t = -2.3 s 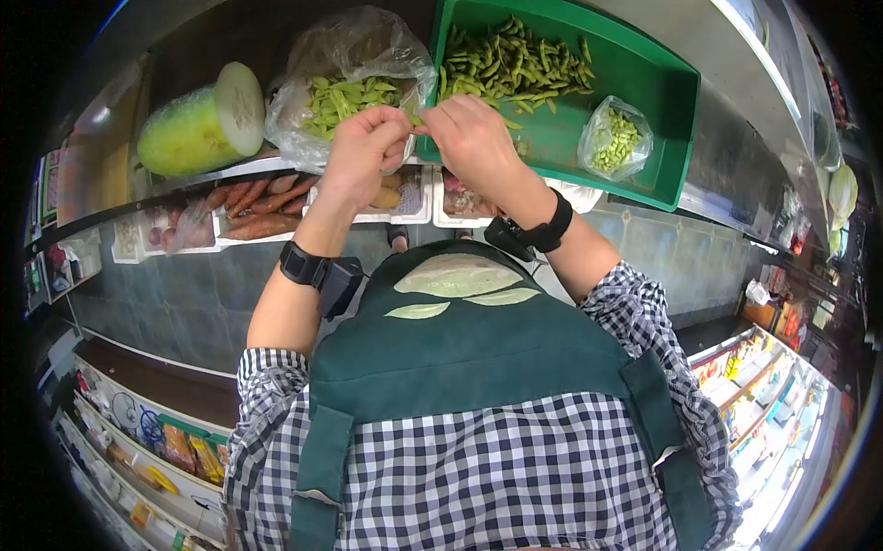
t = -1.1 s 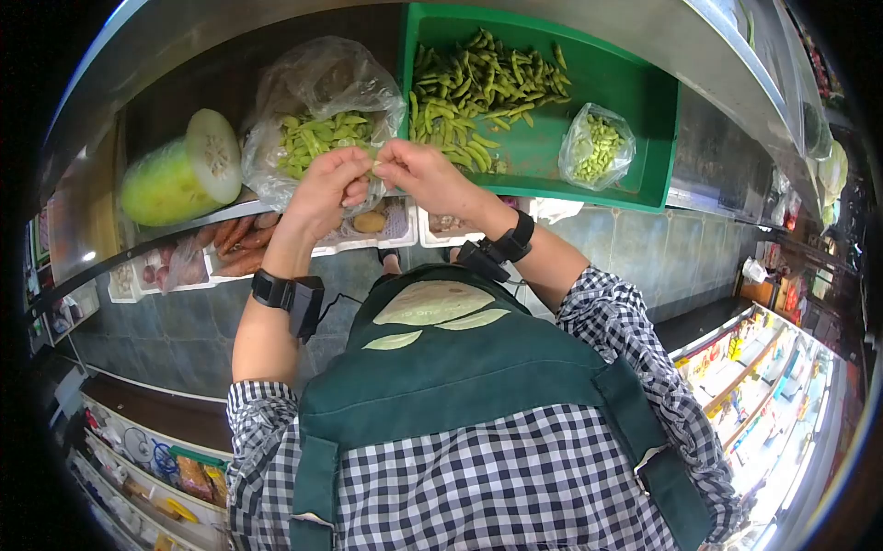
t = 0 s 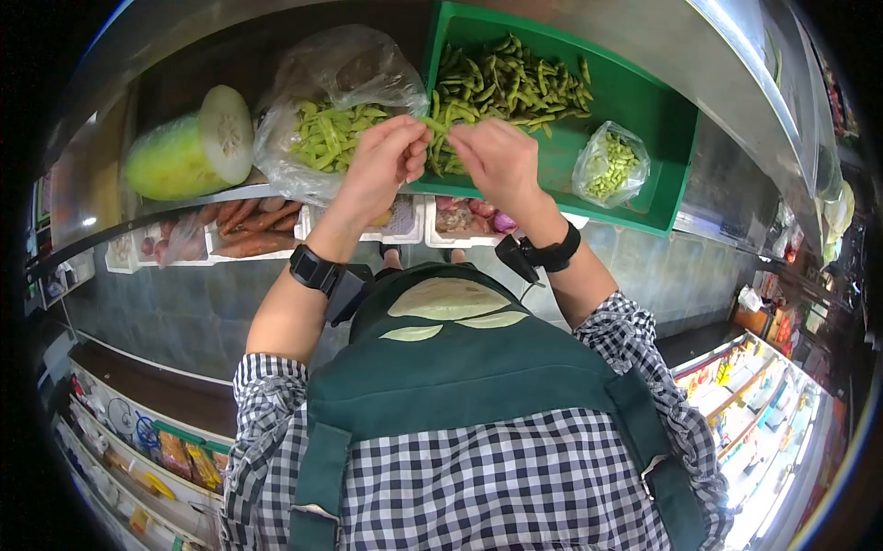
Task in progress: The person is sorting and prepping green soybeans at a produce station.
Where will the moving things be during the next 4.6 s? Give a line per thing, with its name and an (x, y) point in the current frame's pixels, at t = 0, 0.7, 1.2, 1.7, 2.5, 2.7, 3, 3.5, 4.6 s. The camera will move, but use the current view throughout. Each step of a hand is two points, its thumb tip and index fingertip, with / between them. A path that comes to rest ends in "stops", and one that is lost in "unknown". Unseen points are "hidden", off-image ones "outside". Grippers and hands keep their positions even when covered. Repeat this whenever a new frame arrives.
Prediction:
green soybean pod: (436, 127) (380, 157) (357, 156) (375, 153) hidden hidden hidden hidden hidden
green soybean pod: hidden hidden hidden hidden (438, 148) (426, 152) (399, 163) (380, 179) hidden
left hand: (419, 122)/(426, 133) (372, 155)/(369, 160) (353, 160)/(355, 165) (363, 150)/(364, 157) (426, 142)/(431, 151) (417, 149)/(418, 159) (392, 162)/(394, 166) (371, 168)/(371, 168) (441, 159)/(438, 159)
right hand: (460, 136)/(459, 131) (405, 177)/(397, 164) (353, 172)/(376, 172) (391, 152)/(387, 162) (453, 149)/(456, 145) (444, 162)/(450, 162) (415, 172)/(417, 169) (386, 158)/(387, 169) (472, 149)/(478, 142)

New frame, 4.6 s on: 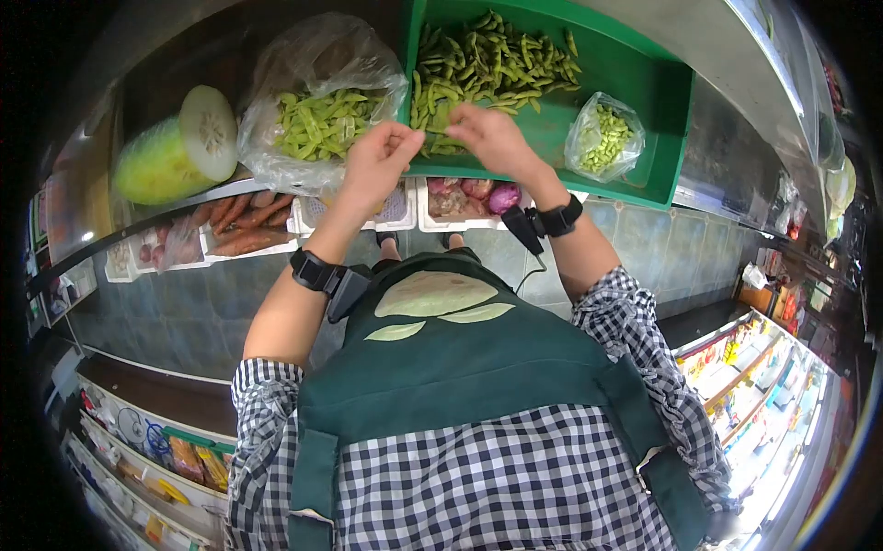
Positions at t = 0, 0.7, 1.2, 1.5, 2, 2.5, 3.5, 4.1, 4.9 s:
green soybean pod: (441, 120) (379, 142) (354, 145) (369, 151) (364, 149) hidden hidden hidden hidden
green soybean pod: hidden hidden hidden hidden hidden hidden (374, 141) (358, 142) (348, 130)
left hand: (420, 136)/(418, 137) (374, 148)/(374, 159) (353, 146)/(353, 154) (357, 148)/(353, 160) (353, 145)/(345, 159) (381, 133)/(387, 141) (358, 139)/(368, 135) (343, 142)/(348, 140) (331, 125)/(338, 118)
right hand: (453, 125)/(460, 118) (397, 159)/(412, 153) (363, 148)/(378, 156) (357, 147)/(375, 161) (371, 143)/(368, 157) (461, 104)/(468, 99) (398, 152)/(402, 151) (368, 155)/(380, 151) (399, 119)/(389, 130)

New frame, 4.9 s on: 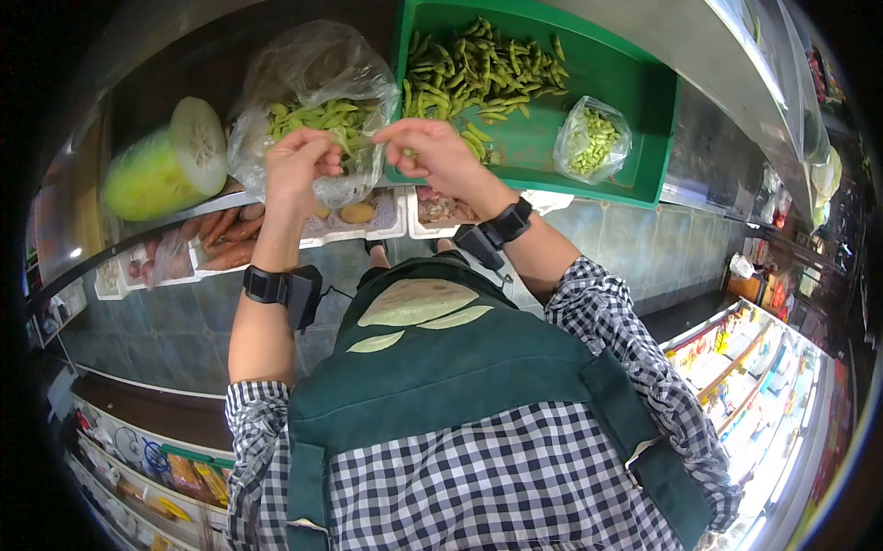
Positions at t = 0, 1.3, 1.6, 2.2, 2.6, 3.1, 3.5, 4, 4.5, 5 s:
green soybean pod: hidden (361, 149) (345, 160) (328, 164) (323, 162) (334, 155) hidden hidden hidden hidden
green soybean pod: hidden hidden hidden hidden hidden hidden hidden hidden (358, 138) (327, 153)
handful of shelled soybeans: (410, 154) hidden hidden hidden hidden (378, 169) hidden hidden hidden hidden
left hand: (324, 137)/(330, 130) (357, 151)/(362, 155) (344, 163)/(344, 166) (321, 162)/(315, 170) (314, 159)/(313, 165) (324, 138)/(327, 153) (352, 139)/(357, 151) (391, 144)/(393, 148) (345, 135)/(353, 139) (324, 155)/(326, 160)
right hand: (393, 130)/(383, 141) (374, 159)/(394, 155) (363, 168)/(375, 165) (332, 174)/(351, 169) (325, 156)/(336, 165) (362, 154)/(354, 158) (474, 99)/(478, 107) (462, 119)/(466, 125) (377, 154)/(382, 143) (357, 172)/(356, 165)

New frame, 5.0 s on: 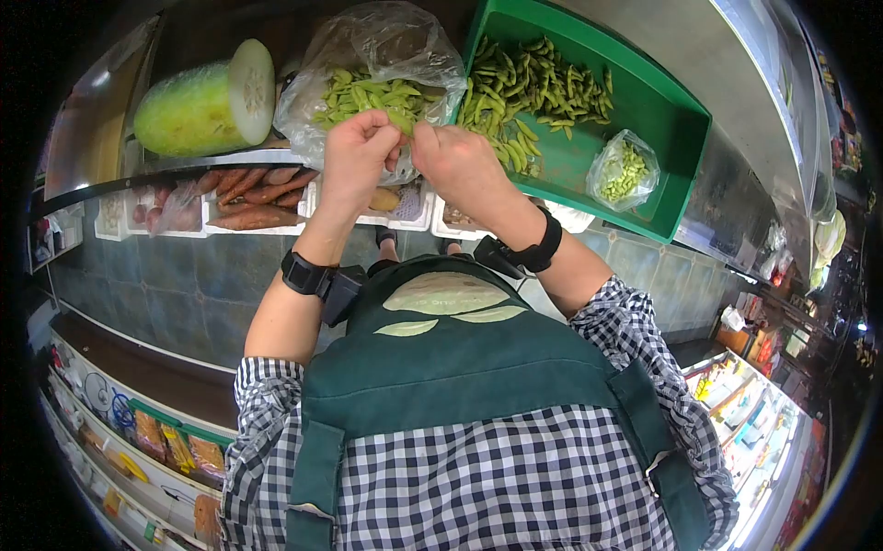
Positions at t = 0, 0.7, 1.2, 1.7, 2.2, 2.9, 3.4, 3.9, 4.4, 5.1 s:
green soybean pod: (402, 124) (395, 122) (393, 128) (410, 142) (427, 120) hidden hidden hidden hidden hidden
handful of shelled soybeans: hidden (430, 143) (440, 146) (450, 148) (460, 150) hidden hidden hidden hidden hidden
left hand: (396, 125)/(398, 131) (381, 116)/(384, 122) (385, 119)/(386, 120) (398, 124)/(403, 128) (414, 101)/(418, 110) (507, 107)/(508, 91) (534, 92)/(529, 82) (438, 77)/(428, 73) (520, 151)/(524, 142) (537, 144)/(532, 141)
right hand: (427, 150)/(429, 142) (412, 118)/(411, 130) (402, 122)/(410, 135) (406, 129)/(409, 145) (447, 119)/(443, 128) (662, 147)/(644, 153) (650, 157)/(653, 151) (568, 130)/(573, 130) (567, 131)/(571, 125) (578, 133)/(584, 127)

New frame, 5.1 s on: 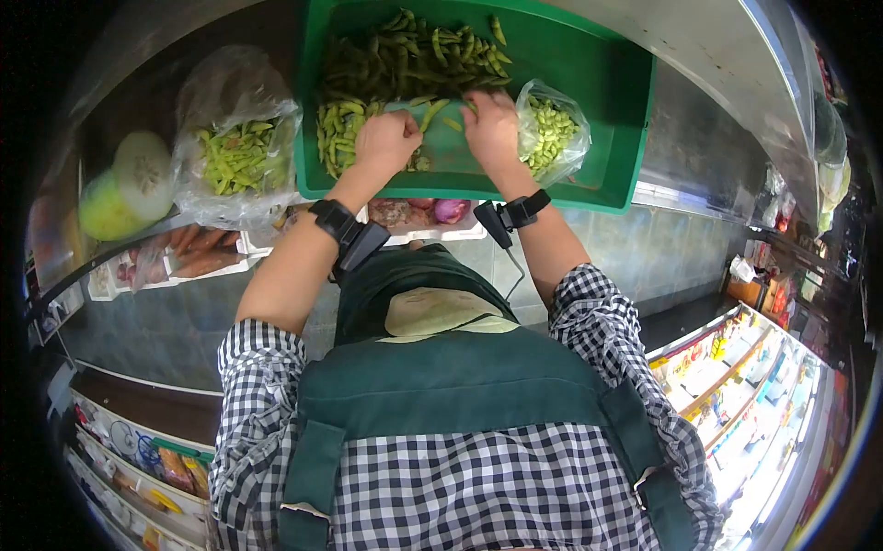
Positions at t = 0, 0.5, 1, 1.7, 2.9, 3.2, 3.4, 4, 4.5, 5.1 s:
green soybean pod: hidden (401, 112) (257, 179) (209, 190) hidden hidden hidden hidden hidden hidden
green soybean pod: hidden (336, 170) hidden hidden (211, 193) (209, 193) (208, 189) (232, 173) (250, 162) hidden
left hand: (416, 133)/(411, 132) (344, 167)/(349, 159) (257, 184)/(264, 193) (212, 194)/(219, 193) (208, 193)/(213, 200) (209, 195)/(212, 202) (208, 185)/(207, 199) (229, 191)/(223, 200) (242, 158)/(245, 171) (272, 155)/(277, 167)
right hand: (466, 105)/(472, 95) (407, 127)/(414, 117) (279, 182)/(271, 171) (221, 185)/(240, 189) (227, 201)/(235, 195) (228, 205)/(236, 198) (211, 189)/(231, 195) (225, 179)/(243, 192) (248, 174)/(245, 178) (378, 136)/(390, 129)

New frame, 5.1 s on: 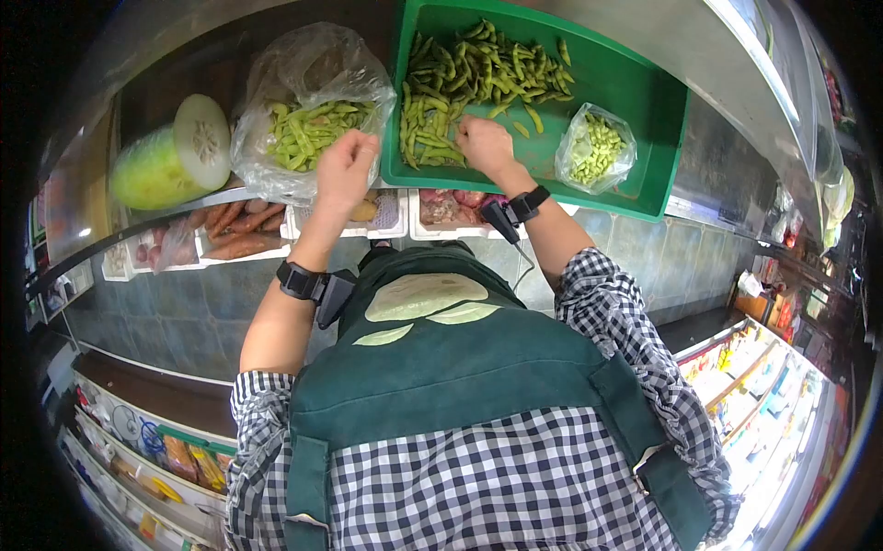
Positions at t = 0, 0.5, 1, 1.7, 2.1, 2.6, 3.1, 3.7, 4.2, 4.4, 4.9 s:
green soybean pod: hidden (366, 124) (300, 132) (310, 138) (327, 141) hidden hidden hidden hidden hidden hidden
green soybean pod: hidden hidden hidden hidden hidden hidden hidden (367, 150) (335, 124) (338, 112) (327, 136)
left hand: (371, 135)/(369, 148) (362, 128)/(371, 141) (306, 139)/(325, 140) (305, 141)/(308, 145) (315, 134)/(323, 141) (337, 151)/(333, 150) (345, 163)/(342, 162) (360, 143)/(364, 139) (315, 135)/(328, 127) (321, 133)/(328, 128) (326, 140)/(326, 153)
right hand: (456, 134)/(466, 129) (388, 139)/(397, 129) (336, 138)/(335, 133) (317, 131)/(333, 143) (342, 143)/(340, 152) (428, 122)/(416, 120) (428, 122)/(430, 115) (366, 149)/(368, 151) (336, 132)/(336, 125) (337, 128)/(355, 132) (341, 148)/(360, 139)

